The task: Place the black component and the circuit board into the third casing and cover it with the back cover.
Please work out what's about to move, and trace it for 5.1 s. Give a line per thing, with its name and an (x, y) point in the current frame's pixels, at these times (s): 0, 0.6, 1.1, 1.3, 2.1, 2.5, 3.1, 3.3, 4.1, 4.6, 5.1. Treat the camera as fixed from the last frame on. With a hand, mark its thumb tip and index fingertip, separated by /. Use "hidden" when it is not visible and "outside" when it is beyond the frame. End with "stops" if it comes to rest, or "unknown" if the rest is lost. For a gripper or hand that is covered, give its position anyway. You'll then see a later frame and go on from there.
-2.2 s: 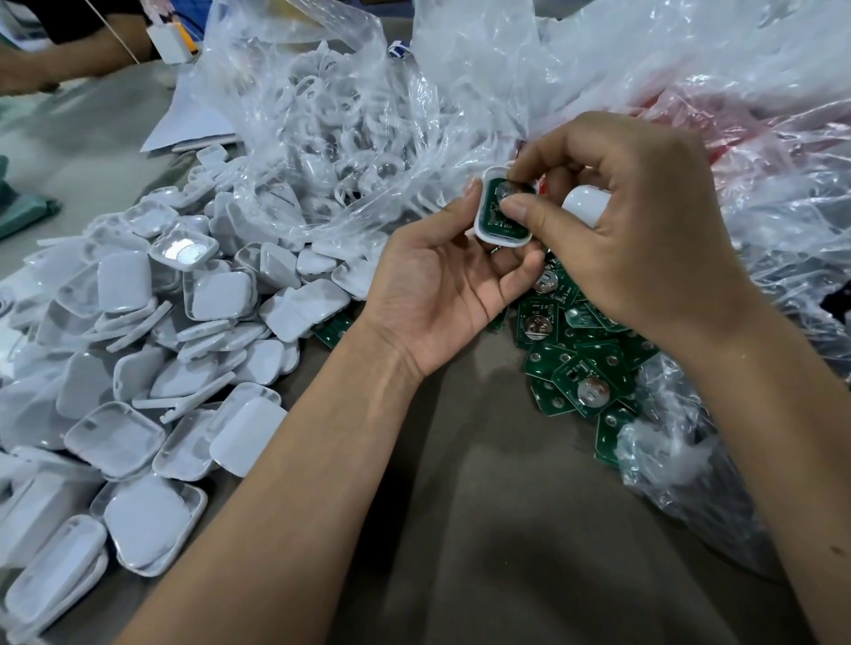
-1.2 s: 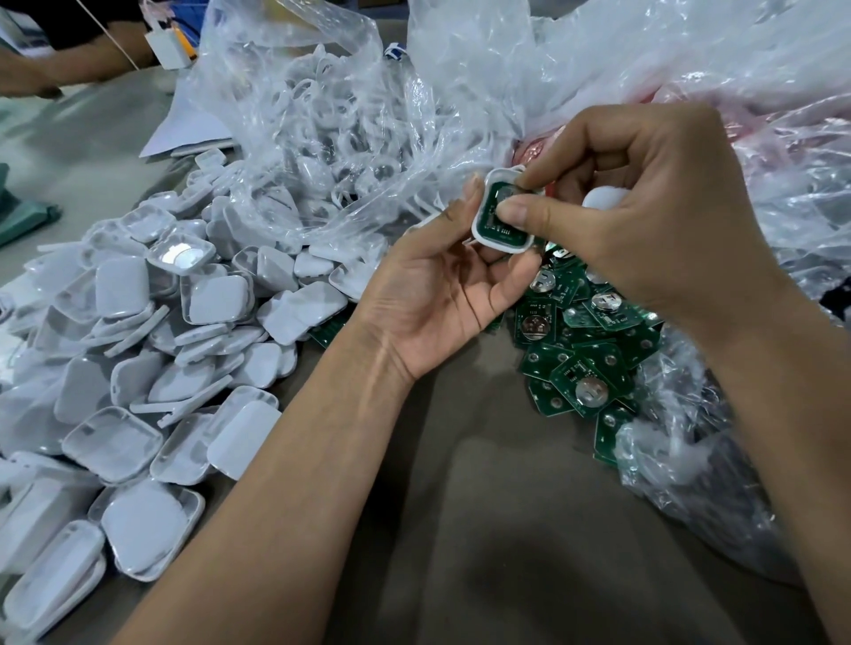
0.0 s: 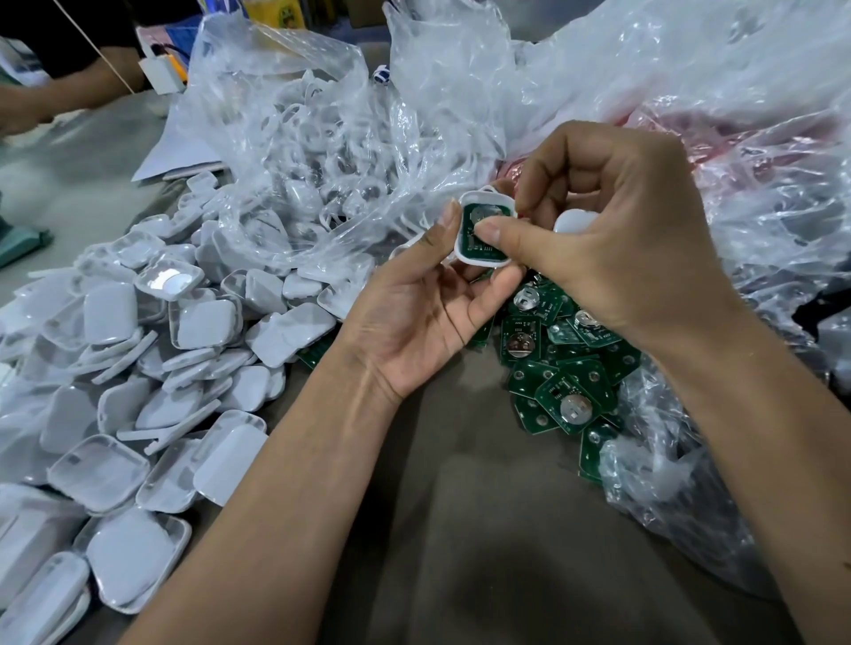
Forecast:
white front casing: (484, 229) (478, 210) (490, 229) (491, 234) (488, 233) (492, 233) (487, 235) (485, 234) (486, 229) (486, 225) (465, 205)
green circuit board: (483, 231) (480, 212) (489, 230) (491, 237) (488, 235) (492, 237) (488, 237) (486, 236) (486, 231) (486, 228) (465, 205)
white back cover: (576, 222) (585, 233) (579, 215) (569, 222) (562, 223) (564, 224) (564, 226) (564, 225) (579, 211) (588, 202) (592, 196)
left hand: (462, 219)/(501, 221) (454, 208)/(501, 179) (467, 213)/(502, 214) (472, 216)/(506, 224) (467, 214)/(508, 225) (469, 216)/(508, 223) (466, 216)/(508, 223) (465, 220)/(511, 224) (469, 221)/(513, 223) (474, 219)/(514, 214) (454, 199)/(491, 172)
right hand: (479, 227)/(521, 216) (544, 148)/(548, 137) (488, 219)/(491, 186) (492, 227)/(497, 207) (490, 226)/(501, 212) (491, 228)/(500, 211) (486, 231)/(498, 214) (486, 228)/(499, 207) (479, 228)/(512, 183) (483, 214)/(514, 185) (561, 214)/(574, 164)

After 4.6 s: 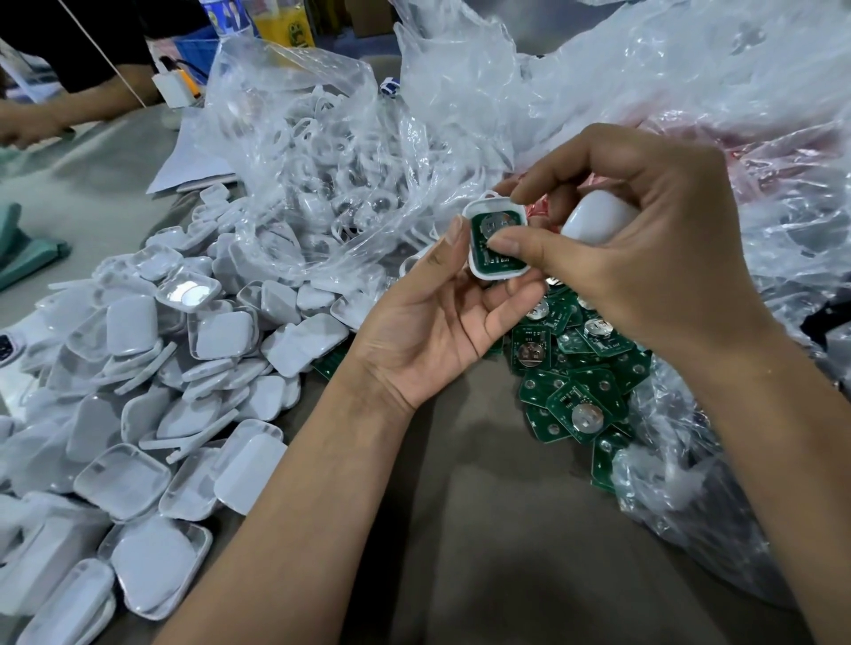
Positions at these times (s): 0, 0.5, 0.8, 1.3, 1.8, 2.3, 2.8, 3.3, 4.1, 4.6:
white front casing: (497, 239) (477, 221) (472, 223) (484, 229) (493, 244) (504, 242) (509, 250) (517, 250) (510, 267) (502, 257)
green circuit board: (497, 242) (477, 221) (474, 219) (485, 225) (480, 240) hidden hidden hidden hidden hidden
white back cover: (597, 218) (600, 209) (592, 179) (547, 181) (510, 223) (508, 232) (508, 245) (520, 243) (511, 263) (504, 253)
left hand: (487, 235)/(524, 228) (468, 217)/(501, 187) (486, 230)/(501, 195) (511, 261)/(481, 214) (522, 271)/(483, 228) (531, 276)/(491, 231) (535, 282)/(500, 238) (527, 280)/(508, 233) (486, 249)/(491, 261) (488, 249)/(489, 250)
right hand: (495, 229)/(524, 201) (569, 227)/(582, 178) (567, 190)/(558, 178) (567, 174)/(557, 155) (524, 207)/(519, 185) (523, 214)/(516, 192) (503, 227)/(527, 210) (514, 240)/(539, 231) (515, 231)/(523, 244) (511, 227)/(516, 233)

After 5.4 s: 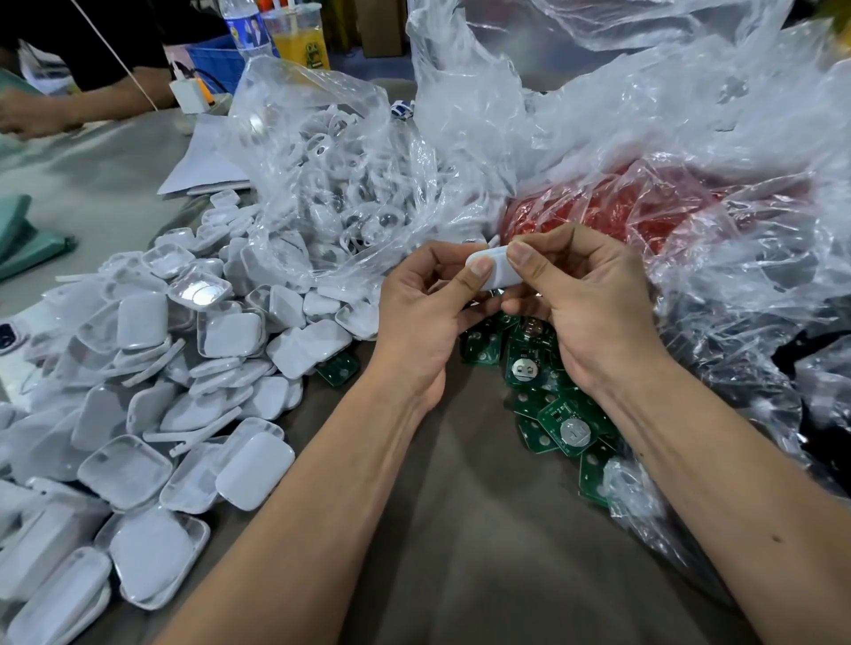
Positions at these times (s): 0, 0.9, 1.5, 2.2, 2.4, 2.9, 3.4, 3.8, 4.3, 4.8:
white front casing: (497, 271) (493, 262) (486, 263) (494, 255) (494, 265) (488, 270) (492, 255) (493, 254) (504, 261) (508, 253)
white back cover: (497, 267) (493, 257) (486, 258) (494, 249) (495, 263) (488, 267) (493, 248) (493, 249) (502, 246) (511, 242)
left hand: (487, 267)/(485, 263) (483, 257)/(477, 261) (481, 262)/(474, 261) (490, 265)/(481, 244) (482, 261)/(490, 250) (483, 272)/(488, 265) (482, 259)/(473, 252) (481, 262)/(468, 270) (469, 255)/(492, 272) (477, 263)/(486, 249)
right hand: (511, 247)/(521, 249) (503, 251)/(514, 246) (499, 261)/(513, 261) (507, 263)/(516, 248) (494, 275)/(506, 262) (499, 279)/(510, 276) (501, 267)/(513, 257) (499, 270)/(508, 257) (528, 258)/(524, 249) (506, 259)/(510, 228)

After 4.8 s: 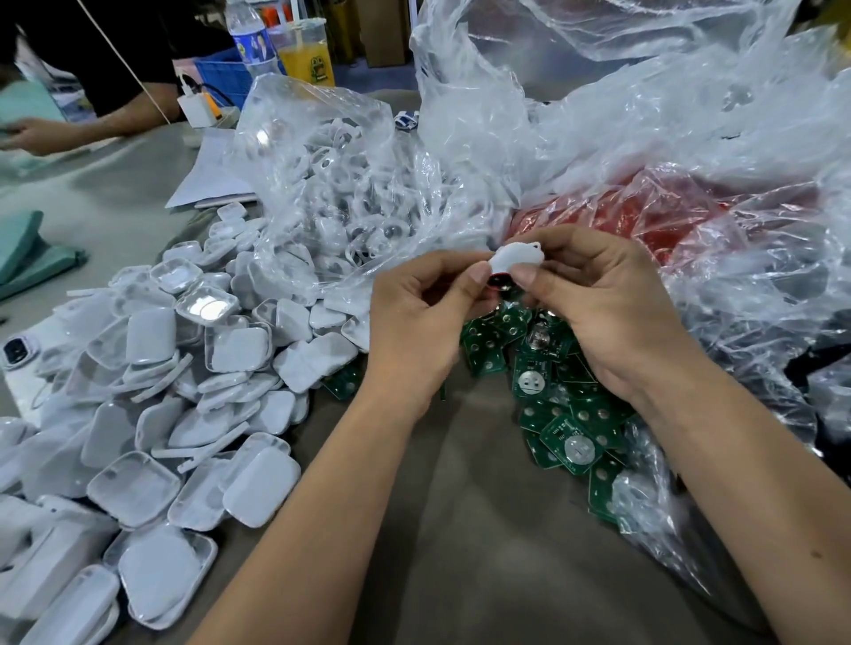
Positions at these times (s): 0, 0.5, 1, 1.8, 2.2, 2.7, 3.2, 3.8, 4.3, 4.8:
white front casing: (513, 266) (510, 267) (512, 268) (509, 281) (508, 289) (504, 284) (512, 269) (508, 264) (497, 264) (494, 267)
white back cover: (516, 255) (511, 262) (512, 264) hidden hidden hidden (512, 265) (508, 260) (497, 261) (494, 263)
left hand: (482, 275)/(491, 262) (488, 268)/(483, 253) (496, 280)/(490, 274) (498, 284)/(495, 281) (497, 293)/(495, 286) (479, 275)/(488, 280) (475, 268)/(486, 263) (449, 263)/(475, 259) (471, 275)/(471, 268) (487, 279)/(477, 269)
right hand: (511, 272)/(516, 242) (510, 290)/(506, 255) (517, 278)/(515, 258) (515, 253)/(509, 276) (514, 257)/(511, 287) (513, 261)/(509, 277) (491, 286)/(502, 265) (494, 287)/(513, 246) (492, 284)/(505, 232) (498, 283)/(497, 253)

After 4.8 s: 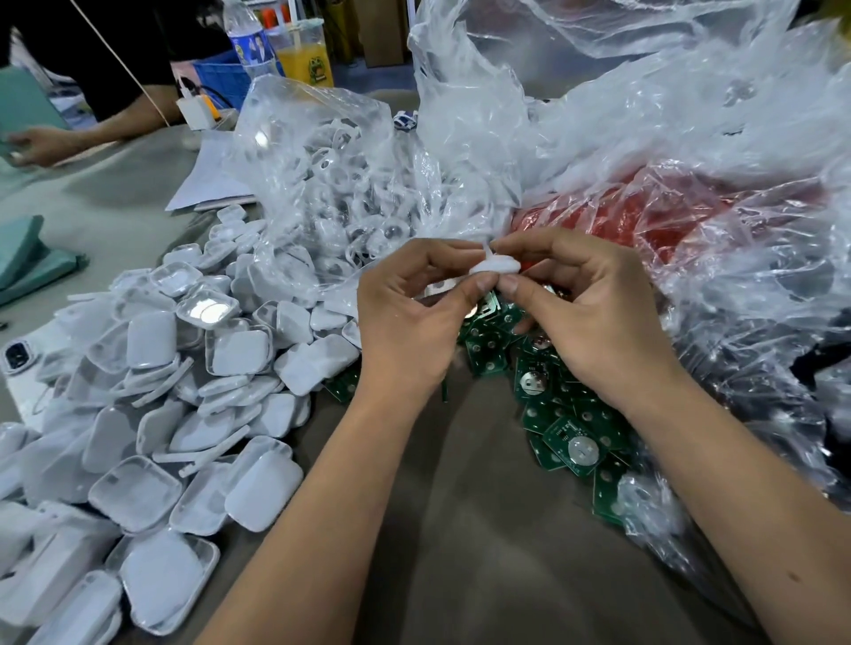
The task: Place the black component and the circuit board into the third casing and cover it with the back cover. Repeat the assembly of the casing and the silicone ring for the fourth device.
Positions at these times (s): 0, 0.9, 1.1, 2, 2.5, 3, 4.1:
white front casing: (495, 267) (497, 285) (496, 288) (307, 229) hidden hidden hidden
white back cover: (495, 263) (497, 281) (496, 284) (308, 224) hidden hidden hidden
left hand: (487, 279)/(477, 270) (487, 292)/(492, 278) (483, 296)/(488, 284) (261, 209)/(289, 221) outside (233, 220)/(245, 217) (321, 328)/(345, 306)
right hand: (498, 283)/(497, 253) (495, 289)/(498, 282) (492, 294)/(495, 291) (300, 214)/(290, 213) unknown

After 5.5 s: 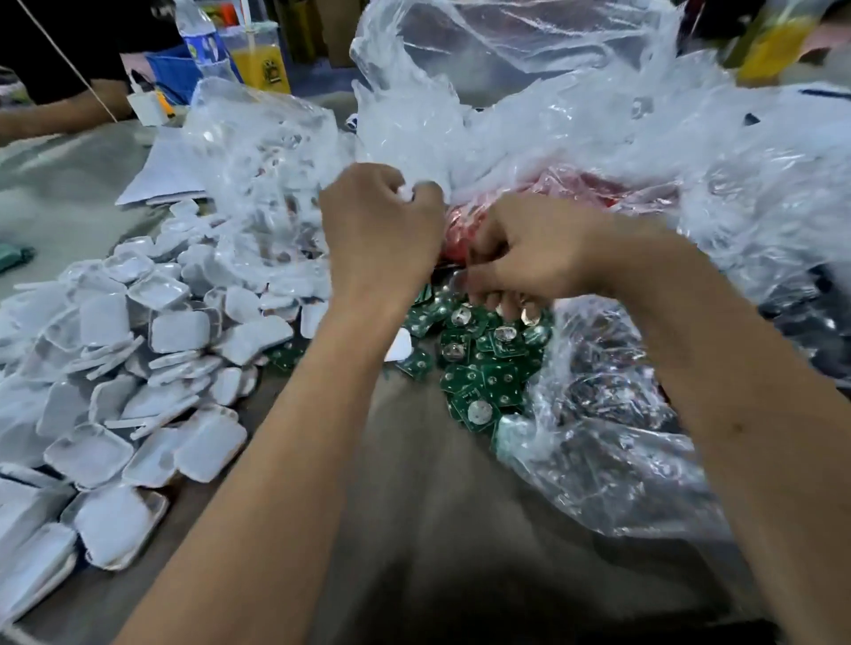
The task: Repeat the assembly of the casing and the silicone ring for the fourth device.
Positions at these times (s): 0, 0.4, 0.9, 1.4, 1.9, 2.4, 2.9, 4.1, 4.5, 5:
white front casing: (406, 193) (445, 206) (491, 222) (534, 237) (394, 234) (396, 271) (387, 276) (381, 259) (378, 255) (397, 283)
small black component: hidden hidden hidden hidden hidden hidden hidden (430, 271) (476, 255) hidden
left hand: (416, 192)/(391, 232) (652, 224)/(608, 276) (606, 260)/(585, 260) (553, 240)/(531, 246) (409, 229)/(415, 222) (385, 251)/(408, 256) (372, 248)/(393, 260) (425, 260)/(412, 261) (424, 257)/(411, 255) (423, 263)/(426, 260)
right hand: (457, 286)/(481, 301) (659, 376)/(658, 343) (684, 305)/(729, 311) (615, 184)/(620, 208) (600, 202)/(601, 219) (488, 213)/(483, 196) (472, 261)/(442, 248) (444, 261)/(435, 244) (440, 258)/(441, 247) (439, 256)/(435, 237)

